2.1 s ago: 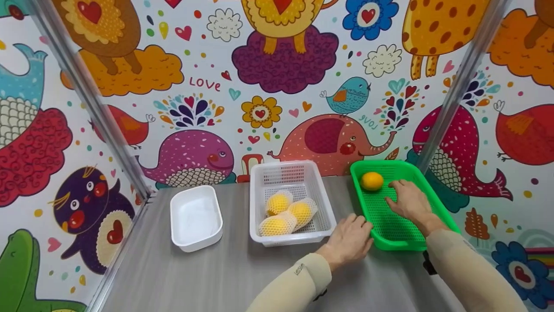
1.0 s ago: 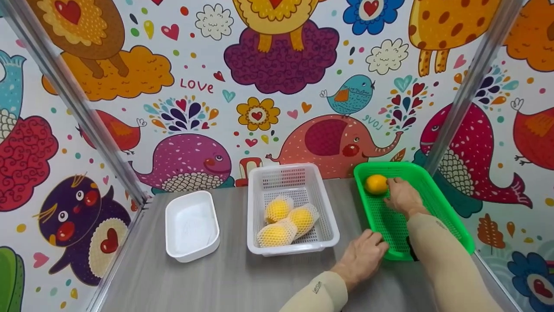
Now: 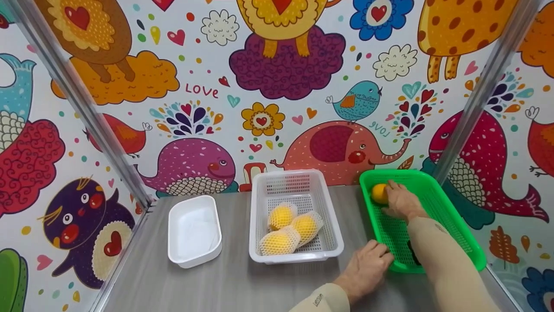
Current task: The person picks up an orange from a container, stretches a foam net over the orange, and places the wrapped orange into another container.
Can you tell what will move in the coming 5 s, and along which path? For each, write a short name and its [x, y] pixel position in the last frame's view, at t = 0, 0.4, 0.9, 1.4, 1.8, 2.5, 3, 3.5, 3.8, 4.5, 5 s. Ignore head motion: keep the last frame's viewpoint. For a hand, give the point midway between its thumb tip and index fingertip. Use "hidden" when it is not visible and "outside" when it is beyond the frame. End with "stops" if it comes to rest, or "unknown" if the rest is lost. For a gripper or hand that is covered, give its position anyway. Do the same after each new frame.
orange: [381, 193] [383, 197] [393, 216] [398, 212] [390, 203] [357, 214] [330, 241] [303, 270] [294, 285] [292, 299] [292, 299]
left hand: [389, 262] [388, 263] [389, 263] [392, 265] [384, 262] [342, 248] [318, 249] [304, 271] [297, 288] [293, 303] [290, 302]
right hand: [384, 203] [383, 203] [387, 224] [395, 220] [387, 211] [351, 221] [320, 246] [296, 274] [290, 289] [290, 303] [291, 304]

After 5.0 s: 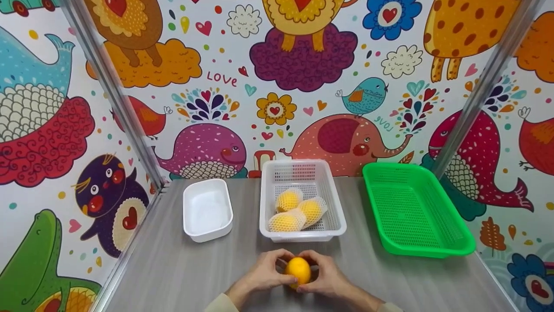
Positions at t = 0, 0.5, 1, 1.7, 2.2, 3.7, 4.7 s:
left hand: [296, 274] [276, 254] [247, 238] [219, 222] [211, 214] [207, 222] [203, 213]

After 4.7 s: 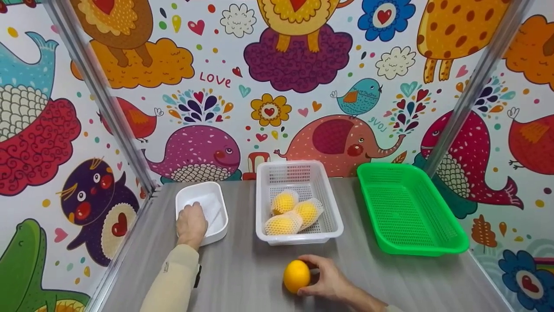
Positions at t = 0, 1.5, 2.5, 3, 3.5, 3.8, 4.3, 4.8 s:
orange: [296, 276] [279, 268] stops
white foam net: [208, 211] [261, 221] [289, 236] [292, 242] [293, 244] [293, 245] [293, 248] [303, 250]
left hand: [197, 218] [250, 225] [279, 234] [283, 239] [285, 230] [282, 228] [296, 234] [291, 239]
right hand: [297, 279] [297, 263] [297, 239] [296, 242] [306, 233] [306, 231] [301, 232] unknown

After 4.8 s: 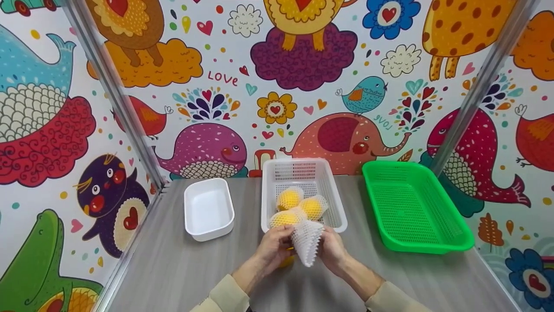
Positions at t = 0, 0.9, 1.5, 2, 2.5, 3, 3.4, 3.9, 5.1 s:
white foam net: [306, 241] [291, 244] [282, 251] [281, 252] [281, 253] [282, 255] [282, 254] [286, 255] [288, 245]
left hand: [296, 233] [280, 234] [271, 245] [268, 247] [268, 249] [270, 248] [267, 247] [275, 251] [290, 254]

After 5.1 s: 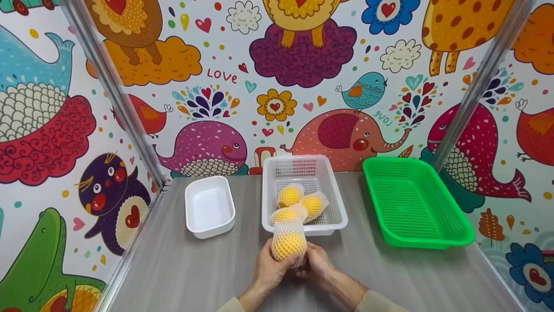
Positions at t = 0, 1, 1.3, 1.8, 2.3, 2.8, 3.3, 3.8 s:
orange: [288, 245] [274, 225] [268, 211] [265, 189] [273, 172] [279, 165] [286, 163] hidden
white foam net: [288, 242] [277, 221] [271, 208] [268, 185] [277, 170] [283, 164] [290, 163] hidden
left hand: [291, 250] [278, 227] [273, 212] [269, 191] [276, 175] [280, 168] [285, 168] unknown
right hand: [295, 249] [302, 249] [310, 241] [316, 237] [315, 233] stops

